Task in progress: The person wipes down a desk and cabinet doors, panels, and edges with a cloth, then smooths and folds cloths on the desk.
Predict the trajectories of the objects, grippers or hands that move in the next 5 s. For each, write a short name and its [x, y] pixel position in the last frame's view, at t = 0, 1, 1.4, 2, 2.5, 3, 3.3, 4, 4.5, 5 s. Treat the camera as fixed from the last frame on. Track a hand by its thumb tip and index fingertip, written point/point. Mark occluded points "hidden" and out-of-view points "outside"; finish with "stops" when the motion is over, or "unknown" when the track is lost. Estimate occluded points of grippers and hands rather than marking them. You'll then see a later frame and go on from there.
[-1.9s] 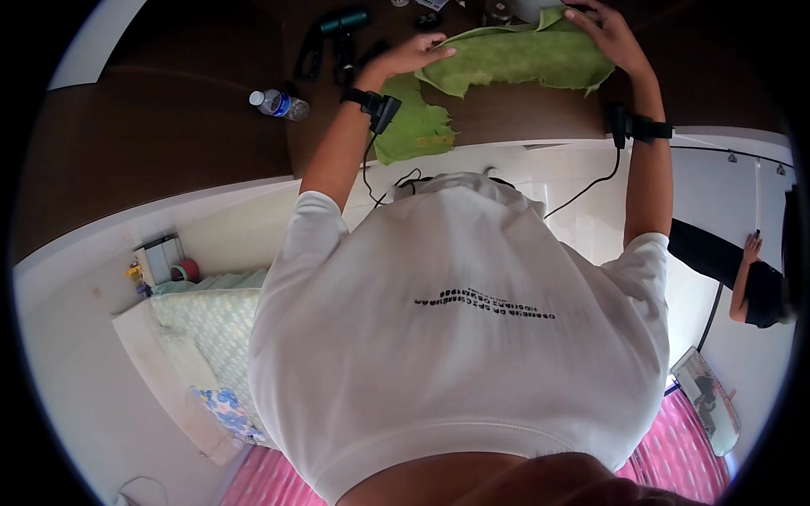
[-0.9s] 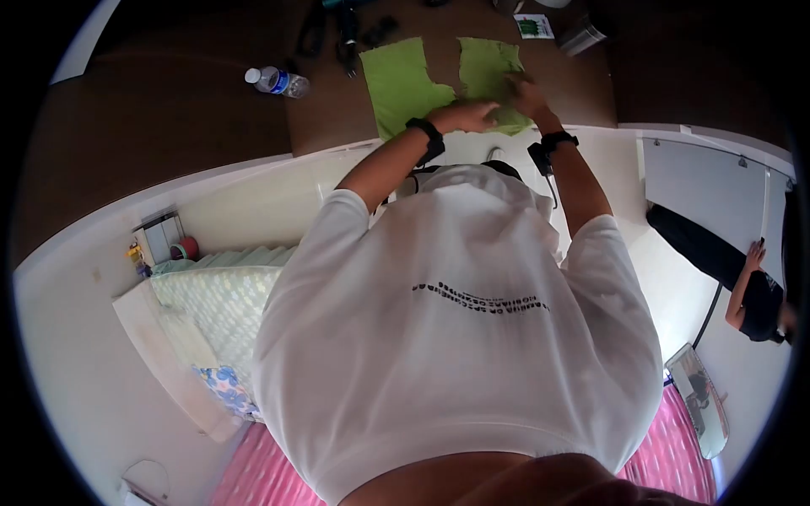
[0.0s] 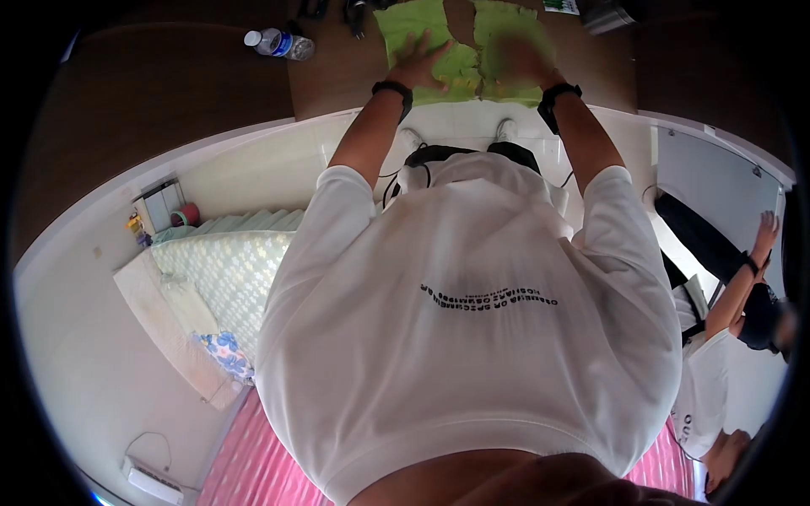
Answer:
green cloth with a ragged edge: [509, 48] [506, 44] [507, 47] [538, 64] [538, 57] [598, 73] [599, 70] [428, 49] [420, 58] [550, 67]
green cloth with a yellowish patch: [424, 48] outside [514, 18] [524, 55] [516, 42] [621, 54] [623, 49] [321, 58] [382, 43] [571, 33]
left hand: [443, 93]/[451, 46] [475, 65]/[463, 28] [472, 185]/[506, 96] [447, 310]/[478, 314] [472, 47]/[470, 38] [568, 107]/[576, 71] [568, 102]/[575, 70] [401, 97]/[399, 70] [390, 108]/[383, 82] [499, 91]/[513, 69]
right hand: [503, 76]/[497, 43] [466, 58]/[474, 33] [470, 57]/[468, 35] [499, 69]/[500, 47] [521, 76]/[513, 56] [588, 101]/[581, 77] [580, 97]/[577, 74] [425, 95]/[403, 68] [422, 91]/[398, 80] [532, 95]/[525, 71]

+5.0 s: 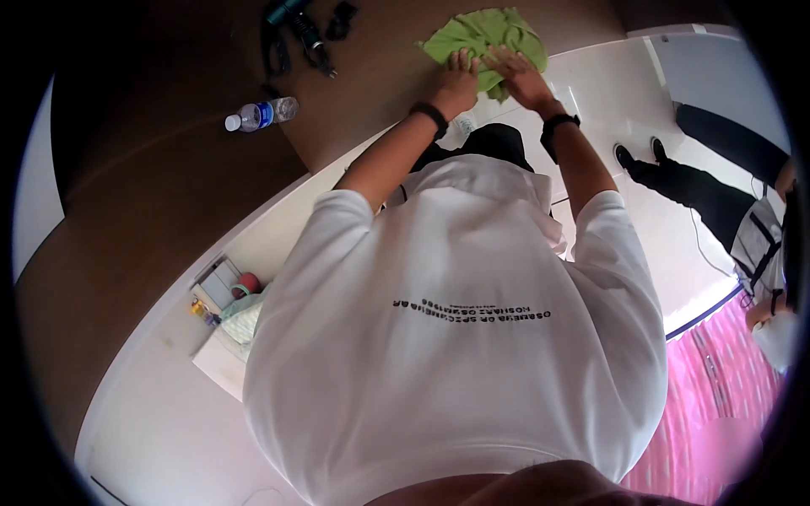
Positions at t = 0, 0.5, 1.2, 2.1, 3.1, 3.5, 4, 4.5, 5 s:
green cloth with a ragged edge: [506, 40] [470, 55] [366, 104] [498, 42] [457, 39] [461, 34] [462, 19] [447, 35] outside
green cloth with a yellowish patch: [461, 40] [420, 57] [337, 112] [460, 34] [433, 36] [437, 36] [425, 30] [435, 43] outside
left hand: [469, 89]/[472, 59] [431, 105]/[435, 77] [353, 140]/[351, 118] [478, 47]/[469, 21] [448, 67]/[437, 28] [447, 56]/[444, 40] [422, 52]/[415, 40] [422, 56]/[417, 51] [434, 5]/[425, 7]
right hand: [502, 80]/[483, 58] [455, 85]/[443, 67] [380, 134]/[360, 127] [542, 39]/[524, 20] [490, 56]/[489, 48] [490, 46]/[485, 34] [435, 48]/[419, 35] [483, 33]/[475, 24] outside

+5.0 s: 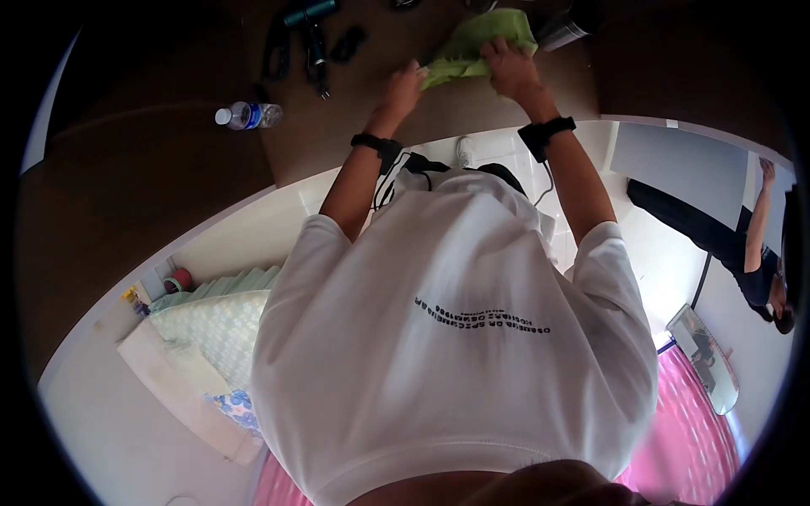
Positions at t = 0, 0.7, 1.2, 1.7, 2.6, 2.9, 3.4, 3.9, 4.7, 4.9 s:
green cloth with a ragged edge: [489, 40] [472, 90] [473, 98] [445, 107] [434, 133] [422, 130] [410, 83] [400, 99] stops
green cloth with a yellowish patch: [463, 58] [457, 114] [463, 124] [426, 117] [425, 155] [408, 152] [334, 224] [370, 172] [336, 186] [351, 151]
left hand: [424, 74]/[415, 72] [432, 128]/[434, 112] [449, 136]/[449, 115] [424, 149]/[430, 129] [409, 180]/[399, 171] [382, 176]/[374, 167] [303, 252]/[309, 223] [367, 161]/[352, 161] [342, 186]/[330, 171] [353, 175]/[339, 167]
right hand: [496, 69]/[488, 51] [513, 130]/[501, 109] [521, 135]/[519, 118] [472, 147]/[471, 129] [444, 124]/[439, 114] [437, 102]/[448, 101] [472, 83]/[476, 67] [432, 124]/[418, 88] [357, 178]/[338, 151] [355, 152]/[346, 141]

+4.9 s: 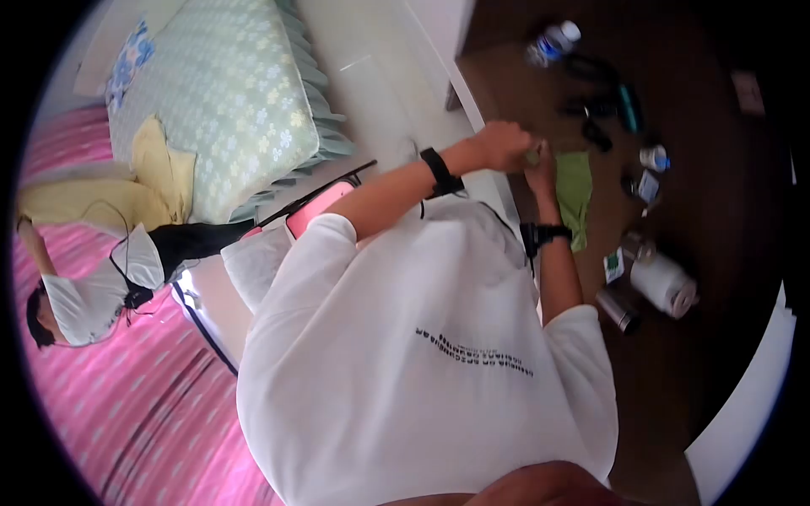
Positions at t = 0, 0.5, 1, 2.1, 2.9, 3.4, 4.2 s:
green cloth with a yellowish patch: [534, 154] [489, 120] outside outside outside outside outside
left hand: [522, 163]/[529, 148] [456, 103]/[463, 93] outside outside outside outside outside
right hand: [523, 152]/[532, 143] [509, 127]/[513, 115] outside outside outside outside outside

